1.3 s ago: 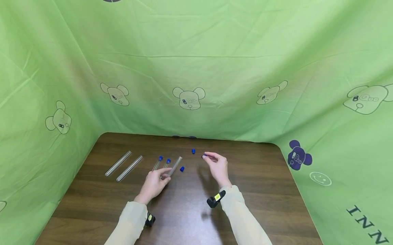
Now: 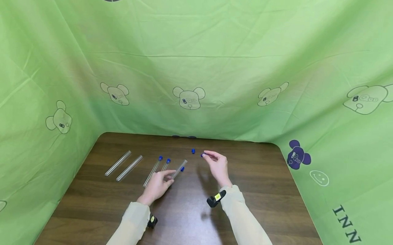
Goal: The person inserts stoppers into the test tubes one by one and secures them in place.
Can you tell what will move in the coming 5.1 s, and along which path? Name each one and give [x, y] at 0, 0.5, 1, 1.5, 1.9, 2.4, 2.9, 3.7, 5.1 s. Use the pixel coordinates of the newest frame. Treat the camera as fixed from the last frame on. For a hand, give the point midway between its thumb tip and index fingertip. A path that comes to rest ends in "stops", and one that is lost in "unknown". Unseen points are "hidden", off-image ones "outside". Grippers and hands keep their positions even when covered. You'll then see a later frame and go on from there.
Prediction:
clear glass test tube: [176, 173] [178, 173] [180, 173] [181, 173] [182, 173] [183, 173] stops
blue stopper: [202, 155] [201, 154] [200, 154] [199, 154] [198, 156] [197, 157] [196, 159] stops
left hand: [185, 175] [186, 175] [188, 176] [190, 176] [190, 176] [191, 175] stops
right hand: [213, 153] [212, 152] [212, 151] [211, 151] [210, 152] [208, 154] [208, 155] [206, 157] [204, 157]

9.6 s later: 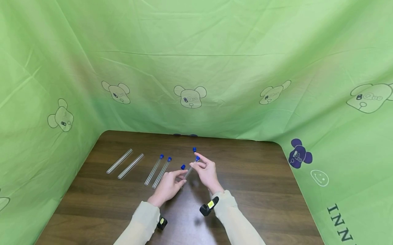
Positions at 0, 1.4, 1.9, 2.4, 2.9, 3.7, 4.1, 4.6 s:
clear glass test tube: [189, 172] [188, 173] [187, 172] [185, 172] [183, 171] [179, 170] [175, 168] [170, 167]
blue stopper: [198, 159] [198, 160] [197, 159] [195, 158] [193, 158] [187, 156] [183, 155] [178, 153]
left hand: [198, 175] [196, 176] [196, 175] [194, 175] [192, 175] [187, 174] [184, 173] [179, 171]

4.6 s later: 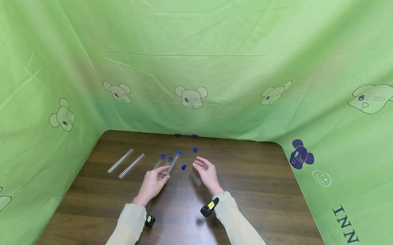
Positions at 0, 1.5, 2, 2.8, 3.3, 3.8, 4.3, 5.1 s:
clear glass test tube: [171, 167] [156, 163] [153, 163] [150, 162] [148, 164] stops
blue stopper: [179, 153] [163, 148] [160, 148] [157, 149] [156, 150] [156, 152] stops
left hand: [180, 171] [165, 167] [162, 166] [159, 165] stops
right hand: [205, 160] [200, 161] [199, 162] [197, 162] [195, 163] [192, 166] [191, 168] [191, 171]

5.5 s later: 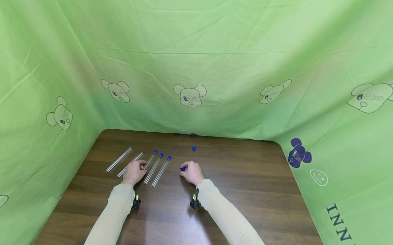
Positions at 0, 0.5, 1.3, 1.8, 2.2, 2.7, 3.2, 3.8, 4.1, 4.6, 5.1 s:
blue stopper: [183, 169] [185, 169] [186, 165] [187, 164] [187, 163] [189, 163] stops
left hand: [156, 167] [157, 166] [156, 165] [153, 162] [148, 161] [143, 164] [141, 166] [140, 168] [140, 169] [140, 168] [142, 166]
right hand: [190, 171] [193, 170] [193, 167] [194, 165] [195, 164] [197, 164] [198, 164] stops

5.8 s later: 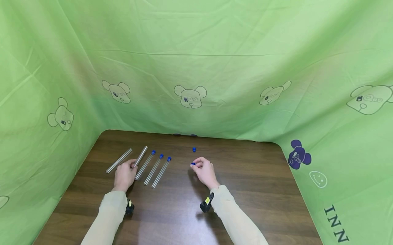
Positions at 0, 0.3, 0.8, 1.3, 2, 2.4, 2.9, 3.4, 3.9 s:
clear glass test tube: [138, 161] [140, 160] [144, 159] [149, 159] [155, 161] [159, 162] [163, 164] [167, 164] [170, 167]
left hand: [147, 163] [150, 162] [153, 161] [158, 161] [164, 164] [168, 165] [172, 166] [176, 168] [179, 169]

